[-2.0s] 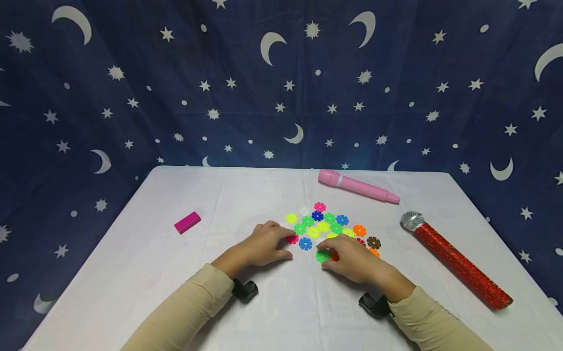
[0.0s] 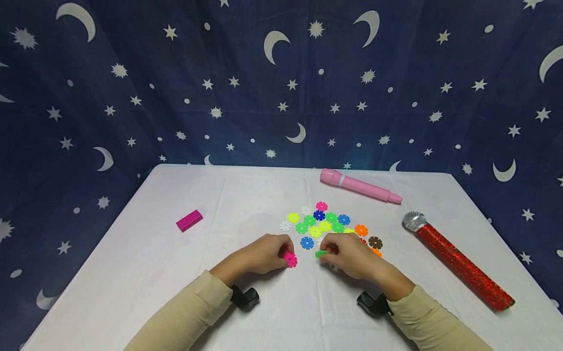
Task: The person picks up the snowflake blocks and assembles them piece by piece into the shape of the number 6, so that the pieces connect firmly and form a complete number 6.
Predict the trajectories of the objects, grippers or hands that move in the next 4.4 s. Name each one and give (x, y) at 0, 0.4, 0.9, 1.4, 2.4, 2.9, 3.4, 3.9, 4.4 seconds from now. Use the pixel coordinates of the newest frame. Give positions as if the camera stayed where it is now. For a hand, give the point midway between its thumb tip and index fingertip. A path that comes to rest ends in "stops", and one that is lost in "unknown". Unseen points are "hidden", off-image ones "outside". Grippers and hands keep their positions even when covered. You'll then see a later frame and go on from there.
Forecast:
pink snowflake block: (291, 259) (297, 242) (299, 237) (300, 237) (290, 234) (276, 233) stops
green snowflake block: (320, 253) (318, 241) (312, 236) (310, 235) (303, 231) (288, 230) stops
light blue snowflake block: (307, 243) (307, 243) (307, 243) (307, 243) (307, 243) (307, 243) (310, 250) stops
left hand: (291, 261) (296, 245) (300, 236) (304, 238) (300, 238) (287, 236) stops
right hand: (323, 259) (319, 243) (316, 240) (315, 238) (314, 234) (307, 248) (309, 251) stops

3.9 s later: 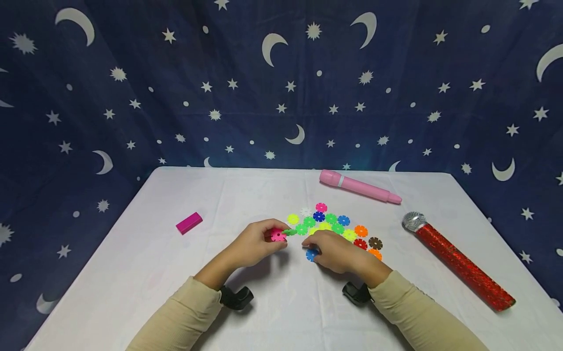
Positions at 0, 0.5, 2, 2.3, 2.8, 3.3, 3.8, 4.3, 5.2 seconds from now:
green snowflake block: (290, 232) (290, 231) (294, 233) (295, 234) (295, 235) (290, 233) (287, 237) (283, 241) (284, 245)
light blue snowflake block: (311, 254) (311, 255) (307, 235) (307, 236) (306, 238) (302, 233) (299, 236) (294, 239) (296, 243)
right hand: (309, 254) (309, 255) (308, 236) (309, 237) (308, 239) (306, 236) (309, 234) (321, 237) (323, 244)

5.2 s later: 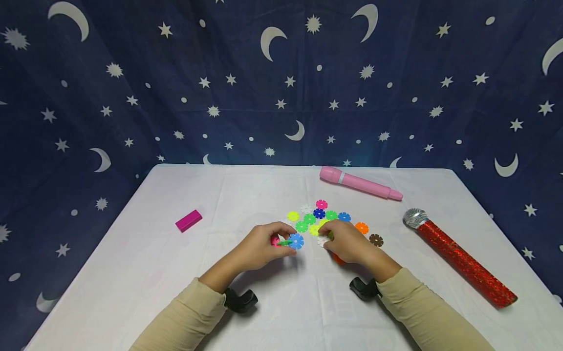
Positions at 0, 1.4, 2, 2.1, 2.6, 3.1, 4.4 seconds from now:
pink snowflake block: (275, 241) (276, 234) (274, 233) (274, 233) (275, 232) (278, 238) (279, 258)
green snowflake block: (284, 243) (283, 232) (281, 231) (281, 231) (283, 231) (287, 235) hidden
light blue snowflake block: (296, 241) (293, 229) (292, 227) (293, 227) (293, 229) (295, 230) (286, 233)
white snowflake block: (322, 241) (309, 231) (305, 231) (305, 230) (304, 231) (304, 229) (294, 227)
left hand: (298, 245) (297, 230) stops
right hand: (323, 241) (310, 236) (310, 234) (310, 234) (309, 235) (309, 232) (329, 235)

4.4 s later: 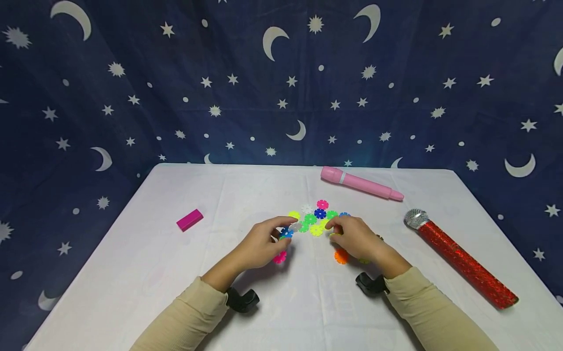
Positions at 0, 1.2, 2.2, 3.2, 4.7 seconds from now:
pink snowflake block: (280, 257) (281, 253) (279, 254) (292, 272) (282, 268)
light blue snowflake block: (287, 233) (292, 232) (291, 236) (291, 247) (284, 248)
yellow snowflake block: (333, 234) (314, 226) (313, 229) (303, 229) (296, 226)
orange snowflake block: (341, 256) (341, 256) (341, 256) (341, 256) (319, 227)
right hand: (329, 235) (316, 227) (313, 231) (313, 229) (324, 229)

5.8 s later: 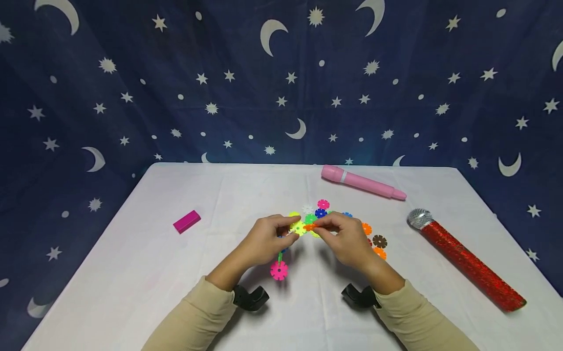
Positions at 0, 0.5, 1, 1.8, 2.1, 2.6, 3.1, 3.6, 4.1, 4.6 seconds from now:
pink snowflake block: (279, 271) (289, 272) (290, 275) (289, 277) (282, 279) (280, 277) (281, 278) (282, 277) (292, 276) (295, 279)
green snowflake block: (281, 257) (287, 259) (285, 260) (284, 263) (280, 266) (279, 264) (279, 265) (279, 265) (284, 264) (286, 269)
yellow snowflake block: (298, 227) (294, 224) (293, 227) (293, 228) (290, 228) (290, 228) (290, 228) (287, 229) (281, 225) (279, 229)
orange snowflake block: (309, 227) (304, 221) (304, 222) (303, 224) (303, 227) (303, 228) (304, 228) (302, 227) (292, 219) (291, 225)
green snowflake block: hidden (339, 223) (340, 229) (331, 224) (321, 225) (319, 228) (318, 227) (313, 227) (302, 217) (301, 219)
right hand: (315, 230) (334, 221) (342, 229) (333, 225) (326, 224) (320, 229) (317, 228) (312, 229) (330, 218) (324, 234)

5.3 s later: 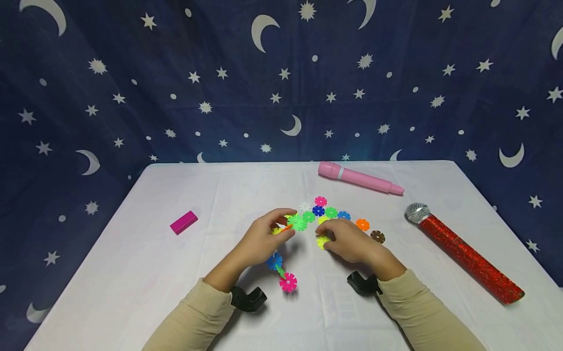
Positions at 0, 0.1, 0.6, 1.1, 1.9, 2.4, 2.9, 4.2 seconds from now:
pink snowflake block: (289, 283) (289, 283) (293, 287) (295, 288) (298, 288) (283, 270) (286, 269) (304, 286)
green snowflake block: (281, 272) (281, 272) (285, 276) (286, 278) (288, 277) (274, 260) (276, 260) (291, 278)
light blue snowflake block: (274, 261) (274, 261) (277, 265) (278, 267) (280, 267) (265, 253) (267, 252) (282, 271)
white snowflake block: hidden hidden (278, 253) (278, 254) (280, 255) (265, 241) (266, 240) (277, 259)
yellow snowflake block: (277, 231) (277, 231) (278, 233) (278, 234) (280, 235) (267, 233) (268, 234) (276, 248)
orange snowflake block: (288, 227) (287, 227) (287, 230) (288, 230) (290, 229) (272, 216) (273, 216) hidden
green snowflake block: (297, 221) (297, 221) (298, 223) (299, 224) (300, 224) (279, 211) (281, 210) (287, 225)
yellow snowflake block: (323, 242) (324, 242) (315, 219) (309, 224) (308, 223) (290, 211) (292, 209) (298, 221)
green snowflake block: (300, 225) (300, 225) (300, 225) (300, 225) (300, 225) (300, 225) (305, 231) (311, 217)
left hand: (298, 223) (297, 223) (298, 225) (298, 226) (298, 226) (282, 211) (284, 211) (293, 227)
right hand: (323, 241) (323, 241) (320, 224) (315, 226) (314, 224) (307, 232) (306, 239) (315, 219)

